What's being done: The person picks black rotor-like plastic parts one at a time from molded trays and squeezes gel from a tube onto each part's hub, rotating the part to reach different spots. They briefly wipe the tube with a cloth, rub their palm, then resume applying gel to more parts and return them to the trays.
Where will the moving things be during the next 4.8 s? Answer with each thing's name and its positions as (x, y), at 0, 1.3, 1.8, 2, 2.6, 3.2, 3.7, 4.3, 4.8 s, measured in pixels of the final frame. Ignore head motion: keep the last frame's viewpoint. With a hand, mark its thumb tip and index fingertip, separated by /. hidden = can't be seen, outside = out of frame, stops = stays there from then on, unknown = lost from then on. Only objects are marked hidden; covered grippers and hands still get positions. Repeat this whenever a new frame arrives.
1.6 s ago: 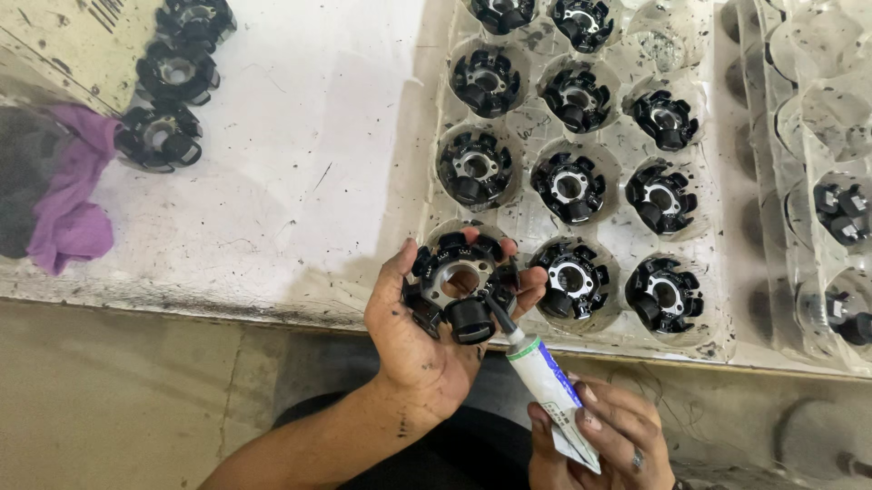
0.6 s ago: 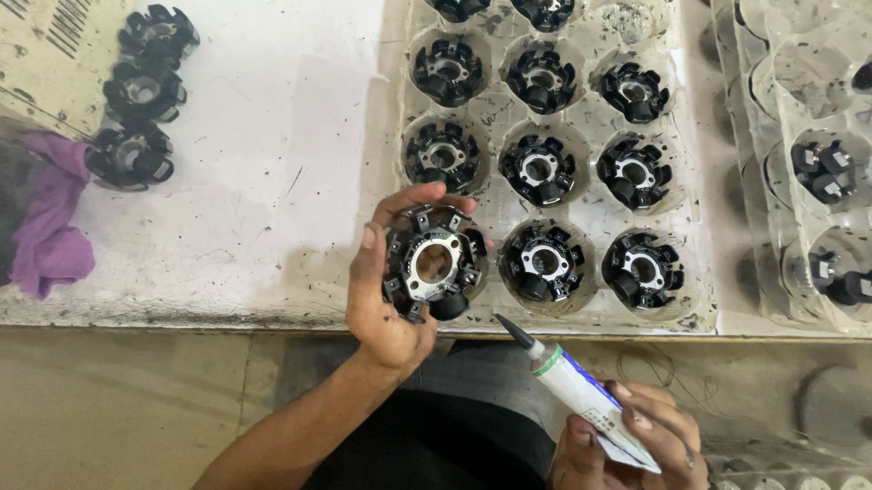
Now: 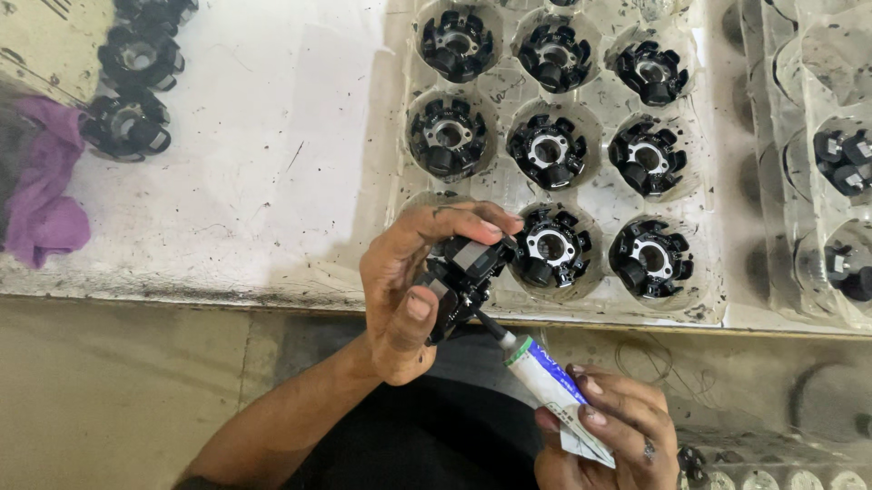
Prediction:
white and blue gel tube: (550, 387) (636, 374) (619, 389) (639, 378) (602, 318) (593, 309) (578, 317) (598, 336) (622, 367)
black rotor part: (463, 279) (562, 29) outside outside stops
dark grey cloth: (11, 157) hidden hidden hidden (11, 162) (42, 184) (33, 175) (52, 205) (52, 205)
left hand: (420, 297)/(483, 239) outside unknown
right hand: (546, 400)/(594, 413) (641, 390)/(680, 399) (624, 396)/(667, 404) (655, 391)/(695, 396) (628, 308)/(605, 296) (640, 300)/(639, 272) (628, 321)/(644, 302) (624, 349)/(650, 346) (628, 380)/(666, 373)

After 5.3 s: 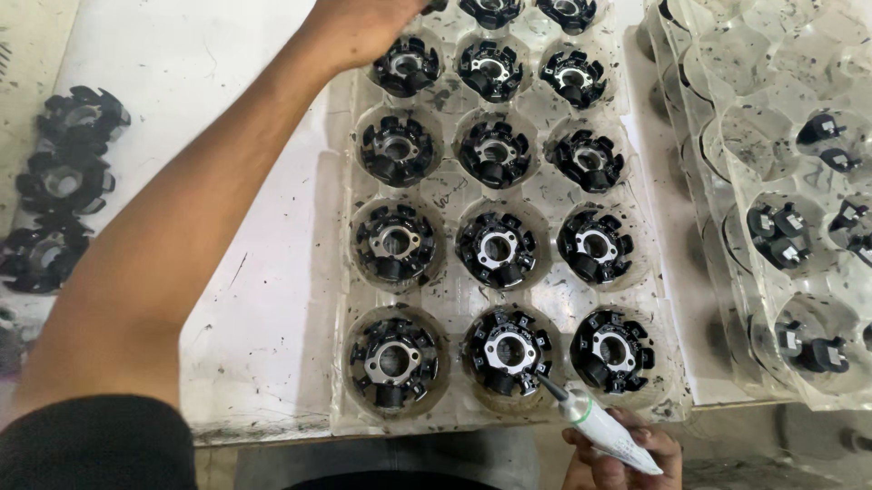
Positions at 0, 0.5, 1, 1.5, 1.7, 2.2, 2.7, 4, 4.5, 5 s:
white and blue gel tube: (604, 429) (549, 409) (505, 478) (483, 472) (484, 471) (491, 468) (489, 473) (552, 397) (514, 448) (551, 454)
black rotor part: (431, 5) (256, 282) outside outside outside outside (254, 464) hidden hidden (401, 1)
black rotor part: (490, 8) (490, 8) (490, 8) (490, 8) (490, 8) (490, 8) (490, 8) (490, 8) (490, 8) (474, 69)
left hand: outside/(416, 6) (193, 292)/(252, 212) (226, 467)/(311, 388) (278, 442)/(340, 386) (280, 426)/(342, 374) (270, 399)/(336, 353) (276, 371)/(331, 330) unknown
right hand: (613, 456)/(641, 440) (554, 435)/(592, 423) (497, 484)/outside outside (484, 486)/outside (496, 489)/outside (484, 474)/outside (544, 409)/(581, 424) (553, 448)/(543, 437) (594, 478)/(586, 452)

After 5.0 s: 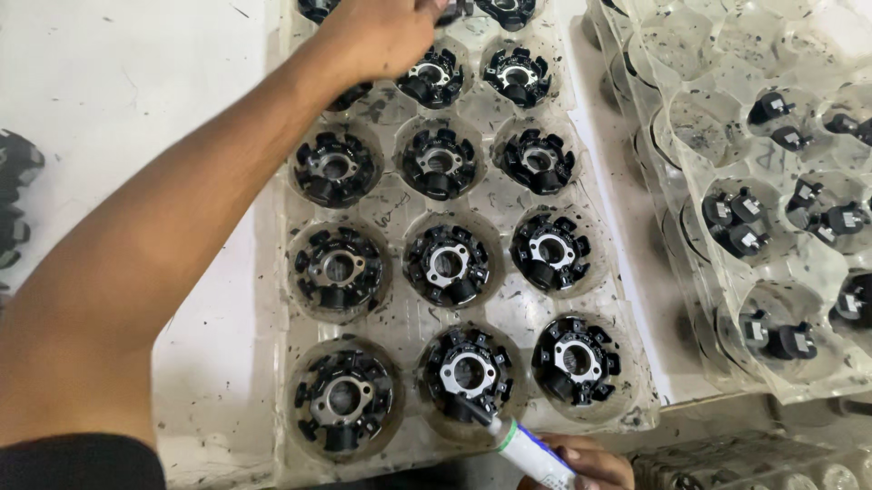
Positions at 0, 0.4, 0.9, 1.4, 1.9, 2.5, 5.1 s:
white and blue gel tube: (535, 459) (536, 449) outside outside outside outside (438, 437)
black rotor part: (381, 87) (194, 426) outside outside outside outside hidden
right hand: (580, 479)/(571, 453) (531, 476)/(577, 472) outside outside outside outside (456, 452)/(476, 442)

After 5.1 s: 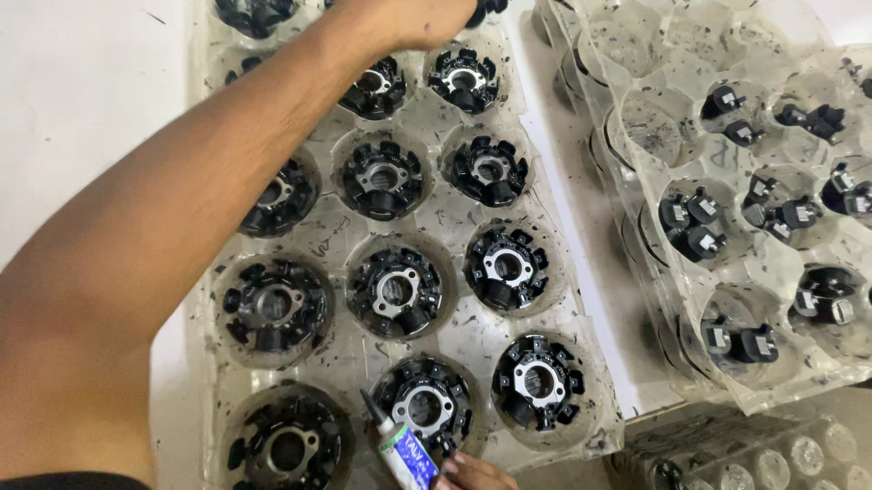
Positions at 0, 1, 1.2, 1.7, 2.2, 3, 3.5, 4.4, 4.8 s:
white and blue gel tube: (409, 459) outside outside outside outside outside outside (567, 415) (633, 378)
black rotor part: hidden outside outside outside outside outside outside (382, 100) (457, 35)
right hand: (429, 472)/(448, 461) outside outside outside outside outside outside (576, 427)/(619, 446) (639, 392)/(705, 391)

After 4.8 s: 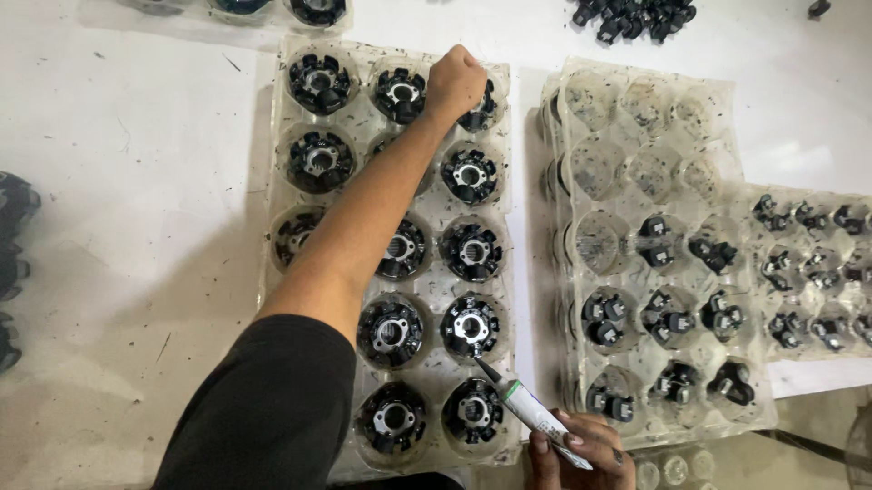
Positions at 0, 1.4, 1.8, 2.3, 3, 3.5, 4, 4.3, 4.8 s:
white and blue gel tube: (540, 419) (703, 386) (778, 390) (780, 374) (805, 340) (825, 326) (810, 350) (834, 368) outside
clear molded tray of rotors: (398, 252) (404, 251) (434, 256) (438, 255) (433, 254) stops
left hand: (481, 63)/(476, 62) (278, 198)/(276, 212) (304, 204)/(299, 212) (312, 202)/(305, 207) (307, 205)/(295, 216) (302, 207)/(295, 232) (303, 205)/(298, 229) (305, 205)/(296, 225) (319, 193)/(297, 214)
right hand: (541, 429)/(580, 438) (704, 401)/(747, 398) (779, 399)/(823, 399) (786, 388)/(829, 386) (811, 350)/(850, 342) (830, 335)/(866, 326) (822, 360)/(855, 352) (844, 379)/outside outside

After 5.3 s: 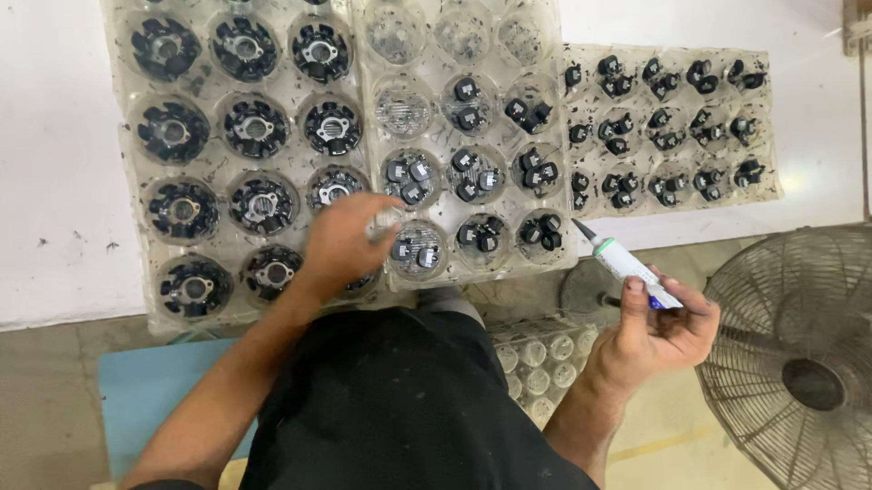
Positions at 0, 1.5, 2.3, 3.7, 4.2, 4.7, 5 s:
white and blue gel tube: (629, 272) (678, 172) (665, 193) (653, 179) (656, 186) (648, 193) (679, 171)
small black coil part: hidden (505, 247) (566, 175) (551, 166) (570, 182) (564, 191) (481, 219)
left hand: (391, 225)/(391, 204) (516, 259)/(492, 226) (575, 189)/(566, 141) (569, 187)/(548, 140) (573, 198)/(564, 163) (560, 204)/(565, 173) (497, 231)/(473, 207)
right hand: (634, 279)/(670, 289) (690, 177)/(721, 167) (662, 203)/(713, 202) (645, 186)/(702, 191) (649, 193)/(706, 198) (642, 200)/(696, 203) (682, 184)/(725, 182)

